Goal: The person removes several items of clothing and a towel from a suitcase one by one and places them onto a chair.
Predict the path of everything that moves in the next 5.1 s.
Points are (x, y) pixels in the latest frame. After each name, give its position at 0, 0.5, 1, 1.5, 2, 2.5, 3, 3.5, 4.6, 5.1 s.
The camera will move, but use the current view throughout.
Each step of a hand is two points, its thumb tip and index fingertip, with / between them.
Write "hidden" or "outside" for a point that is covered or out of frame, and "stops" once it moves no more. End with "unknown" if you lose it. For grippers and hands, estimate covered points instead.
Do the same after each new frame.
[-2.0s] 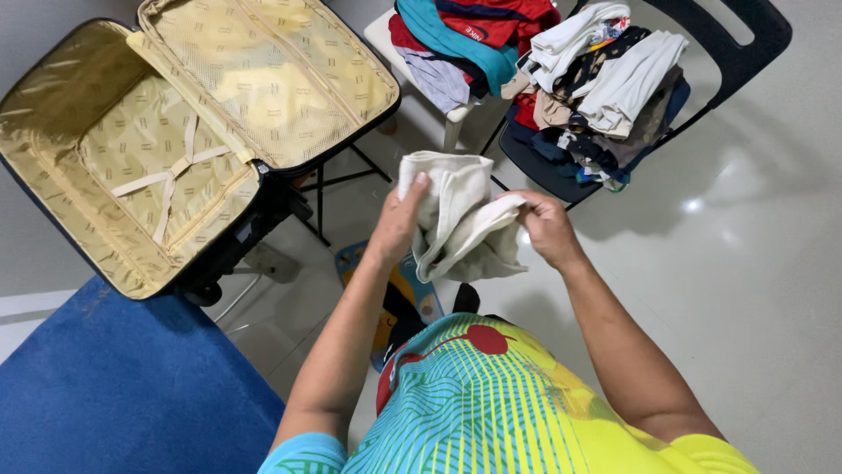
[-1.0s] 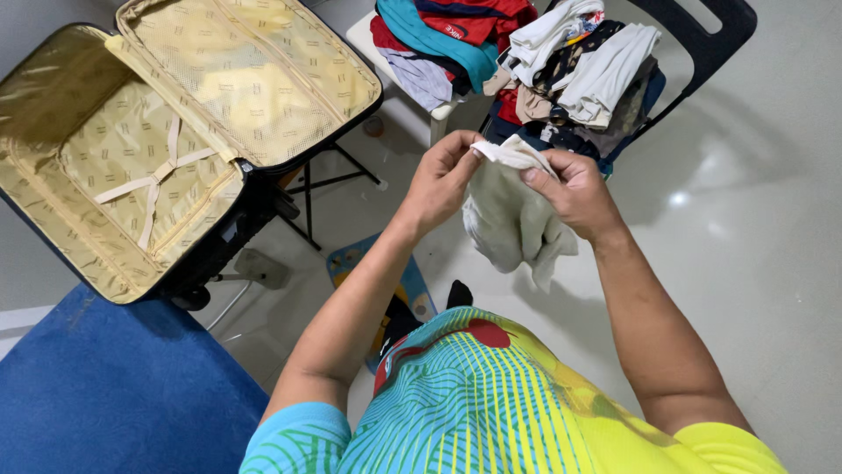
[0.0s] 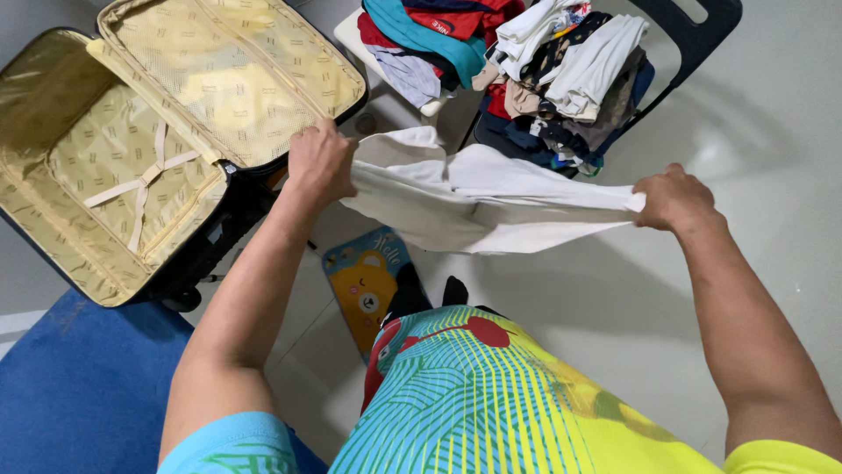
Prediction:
white towel: (476, 200) (514, 182) (615, 132) (677, 241) (747, 299) (645, 228) (523, 153) (558, 104) (600, 79) (621, 25)
left hand: (347, 189)/(342, 158) (431, 135)/(421, 127) (456, 240)/(458, 175) (485, 135)/(472, 125) (595, 254)/(597, 236) (497, 142)/(512, 124) (521, 112)/(527, 83) (620, 18)/outside (622, 82)/outside (614, 15)/outside
right hand: (639, 217)/(637, 193) (628, 134)/(623, 126) (762, 68)/(754, 60) (815, 147)/(809, 135) outside outside (596, 202)/(634, 165) (489, 123)/(516, 84) outside outside

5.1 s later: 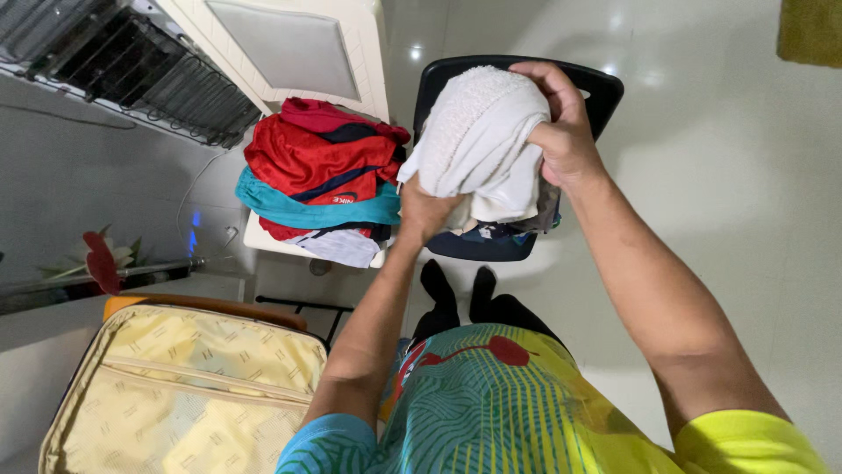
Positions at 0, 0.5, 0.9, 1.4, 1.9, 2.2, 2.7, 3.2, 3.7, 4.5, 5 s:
white towel: (480, 134) (484, 153) (475, 163) (477, 156) (479, 126) stops
shiny red shorts: (316, 161) (316, 161) (316, 161) (316, 161) (316, 161) (288, 125) (293, 135) (349, 198) (338, 239) (274, 139) (286, 147)
crimson and black garment: (329, 120) (329, 120) (329, 120) (329, 120) (329, 120) (329, 120) (329, 120) (329, 120) (329, 120) (298, 87) (296, 92)
left hand: (470, 189)/(452, 161) (452, 163)/(447, 123) (446, 194)/(440, 158) (357, 212)/(347, 203) (289, 184)/(296, 185) (259, 141)/(243, 150) (269, 133)/(265, 142) (315, 194)/(314, 189) (287, 266)/(284, 252) (235, 130)/(239, 128) (266, 119)/(264, 146)
right hand: (524, 118)/(516, 67) (545, 160)/(546, 141) (545, 178)/(549, 157) (479, 170)/(474, 148) (334, 162)/(332, 146) (309, 126)/(305, 95) (316, 163)/(322, 151) (325, 159)/(311, 175) (339, 236)/(316, 231) (298, 94)/(304, 89) (281, 103)/(288, 82)

